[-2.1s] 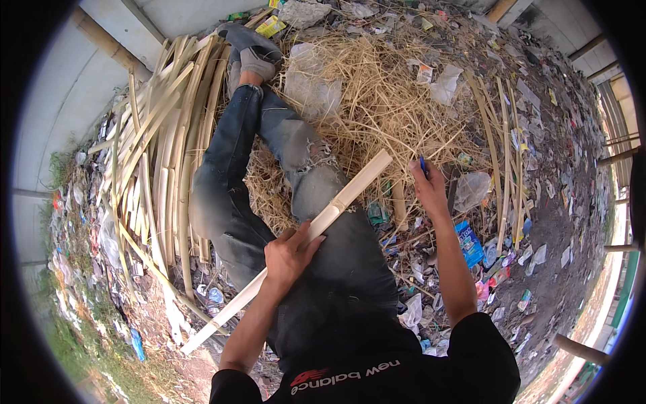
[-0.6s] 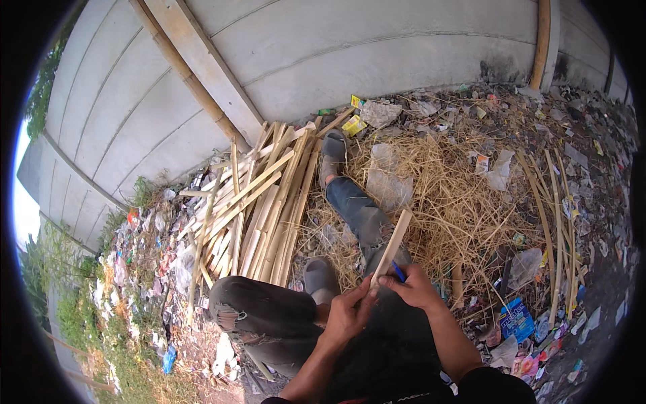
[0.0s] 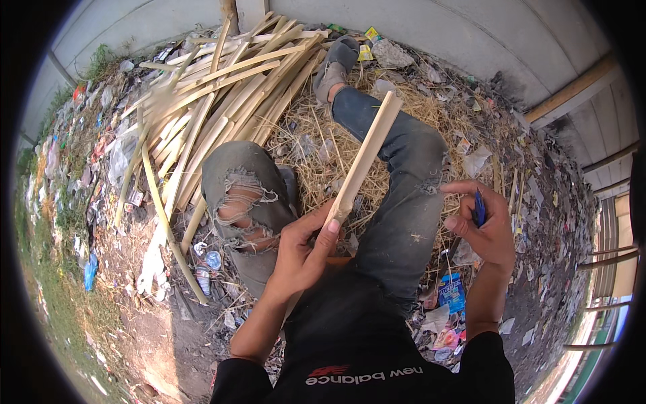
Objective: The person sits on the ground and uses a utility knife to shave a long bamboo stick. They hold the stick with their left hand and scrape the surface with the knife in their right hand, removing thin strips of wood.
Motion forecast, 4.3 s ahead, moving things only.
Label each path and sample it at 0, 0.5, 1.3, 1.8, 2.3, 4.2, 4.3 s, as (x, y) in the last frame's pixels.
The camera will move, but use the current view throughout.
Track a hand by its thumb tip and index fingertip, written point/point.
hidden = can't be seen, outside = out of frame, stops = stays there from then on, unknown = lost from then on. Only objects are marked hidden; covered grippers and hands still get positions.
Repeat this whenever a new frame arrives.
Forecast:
long flat bamboo strip: (343, 204) (338, 177) (366, 160) (356, 164) (339, 164) (338, 210) (338, 211)
blue utility knife: (478, 208) (390, 113) (402, 121) (390, 127) (435, 92) (386, 161) (390, 153)
left hand: (335, 223)/(342, 201) (342, 197)/(337, 179) (369, 174)/(363, 159) (364, 178)/(358, 164) (360, 157)/(353, 145) (356, 203)/(360, 182) (356, 203)/(360, 182)
right hand: (444, 218)/(447, 195) (383, 123)/(405, 132) (397, 122)/(406, 134) (388, 127)/(396, 139) (429, 95)/(428, 96) (387, 152)/(391, 171) (391, 146)/(394, 166)

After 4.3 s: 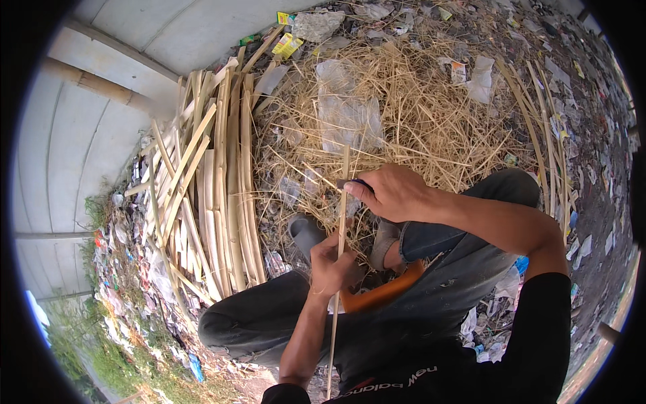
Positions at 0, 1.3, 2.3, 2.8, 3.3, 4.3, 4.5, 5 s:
blue utility knife: (357, 185) (359, 169) (356, 215) (358, 228) (356, 196) (348, 231) (351, 232) (376, 137)
left hand: (353, 252)/(350, 221) (351, 257)/(351, 250) (352, 252)/(355, 250) (360, 253)/(364, 249) (351, 238)/(356, 234) (347, 233)/(352, 234) (350, 231)/(351, 243) (351, 238)/(355, 244)
right hand: (350, 183)/(373, 192) (348, 182)/(367, 190) (344, 240)/(371, 224) (356, 244)/(364, 234) (352, 203)/(356, 201) (352, 238)/(357, 235) (356, 236)/(359, 233) (376, 145)/(389, 161)

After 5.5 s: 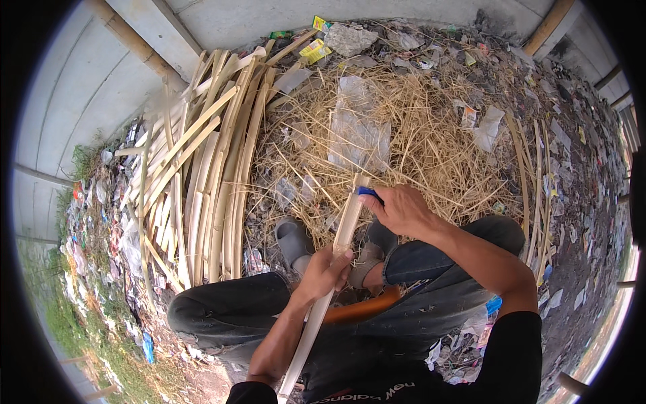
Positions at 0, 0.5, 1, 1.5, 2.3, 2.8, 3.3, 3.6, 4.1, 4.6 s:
blue utility knife: (367, 192) (378, 182) (376, 189) (353, 226) (380, 177) (391, 164) (371, 191) (362, 204) (351, 239) (380, 186)
left hand: (353, 252)/(350, 260) (351, 258)/(357, 256) (356, 260)/(360, 252) (349, 255)/(350, 255) (345, 257)/(351, 250) (342, 256)/(351, 263) (329, 249)/(338, 264) (328, 250)/(339, 238) (324, 247)/(335, 259) (338, 261)/(349, 252)
right hand: (368, 193)/(385, 202) (358, 200)/(378, 187) (359, 202)/(375, 190) (355, 225)/(367, 218) (372, 187)/(386, 196) (381, 171)/(400, 190) (359, 211)/(379, 213) (353, 222)/(375, 225) (350, 239)/(373, 237) (364, 195)/(384, 203)

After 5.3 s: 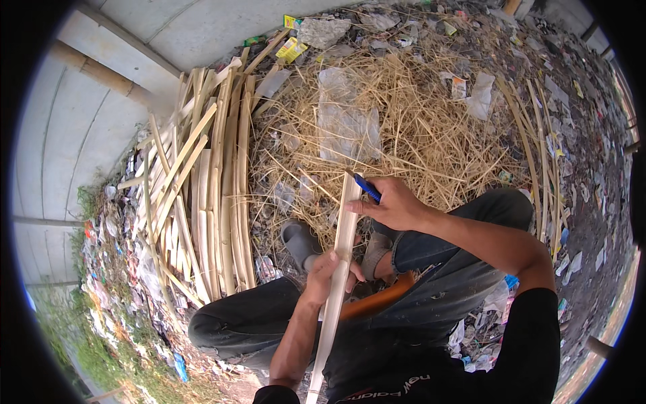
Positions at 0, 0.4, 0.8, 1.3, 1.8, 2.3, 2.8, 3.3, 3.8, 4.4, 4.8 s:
long flat bamboo strip: (337, 287) (336, 288) (336, 289) (355, 252) (347, 244) (352, 225) (355, 225) (356, 215) (341, 223) (341, 220) (347, 221)
blue utility knife: (366, 187) (368, 182) (361, 196) (392, 146) (366, 185) (377, 167) (375, 175) (374, 180) (356, 199) (359, 178) (377, 142)
left hand: (332, 250)/(356, 243) (327, 250)/(355, 253) (331, 251)/(358, 252) (351, 264)/(358, 238) (348, 261)/(351, 231) (350, 262)/(351, 232) (359, 257)/(350, 228) (354, 264)/(347, 229) (346, 259)/(344, 226) (345, 266)/(342, 230) (347, 271)/(347, 235)
right hand: (346, 211)/(369, 207) (349, 197)/(361, 204) (344, 217)/(355, 212) (370, 155)/(374, 171) (350, 197)/(363, 204) (356, 184)/(365, 193) (356, 193)/(363, 199) (351, 200)/(365, 199) (349, 211)/(368, 205) (357, 188)/(376, 184) (374, 148)/(390, 155)

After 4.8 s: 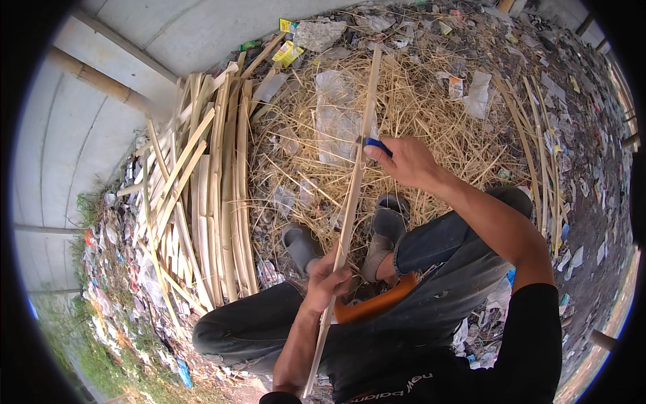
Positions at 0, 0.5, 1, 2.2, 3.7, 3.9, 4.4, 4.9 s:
long flat bamboo strip: (348, 224) (346, 224) (357, 208) (347, 212) (367, 227) (371, 222) (360, 223) (354, 223)
blue utility knife: (376, 144) (362, 202) (377, 169) (357, 210) (425, 95) (432, 84) (394, 121) (378, 151)
left hand: (350, 273)/(349, 238) (345, 263)/(347, 237) (345, 272)/(353, 246) (341, 272)/(350, 247) (355, 285)/(361, 251) (358, 284)/(363, 247) (348, 285)/(357, 250) (345, 284)/(355, 255)
right hand: (374, 150)/(390, 156) (359, 214)/(374, 207) (368, 171)/(381, 172) (355, 204)/(369, 196) (414, 93)/(429, 118) (429, 82)/(431, 105) (383, 124)/(396, 142) (374, 146)/(393, 153)

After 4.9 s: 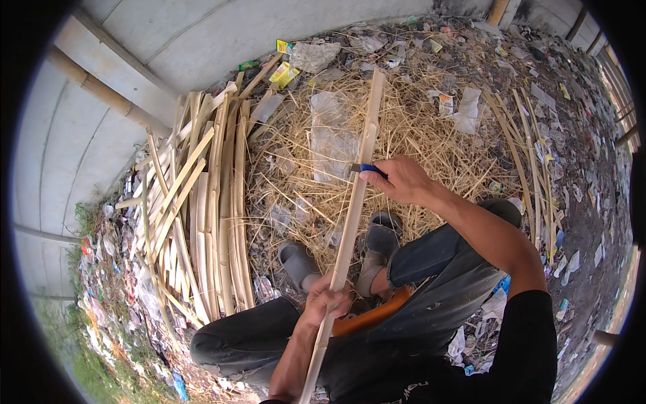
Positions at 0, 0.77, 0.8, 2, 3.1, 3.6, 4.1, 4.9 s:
long flat bamboo strip: (348, 238) (363, 237) (364, 237) (376, 243) (357, 236) (343, 244) (365, 251) (351, 238)
blue utility knife: (370, 170) (405, 121) (405, 122) (436, 100) (385, 152) (354, 234) (407, 120) (373, 170)
left hand: (340, 296)/(350, 269) (347, 304)/(358, 273) (347, 305)/(359, 274) (346, 319)/(362, 294) (345, 302)/(361, 271) (343, 280)/(353, 271) (354, 302)/(362, 292) (348, 289)/(354, 271)
right hand: (367, 165)/(385, 171) (388, 123)/(402, 147) (387, 124)/(401, 149) (424, 94)/(436, 117) (361, 172)/(377, 176) (350, 239)/(372, 238) (400, 119)/(417, 141) (353, 183)/(369, 193)

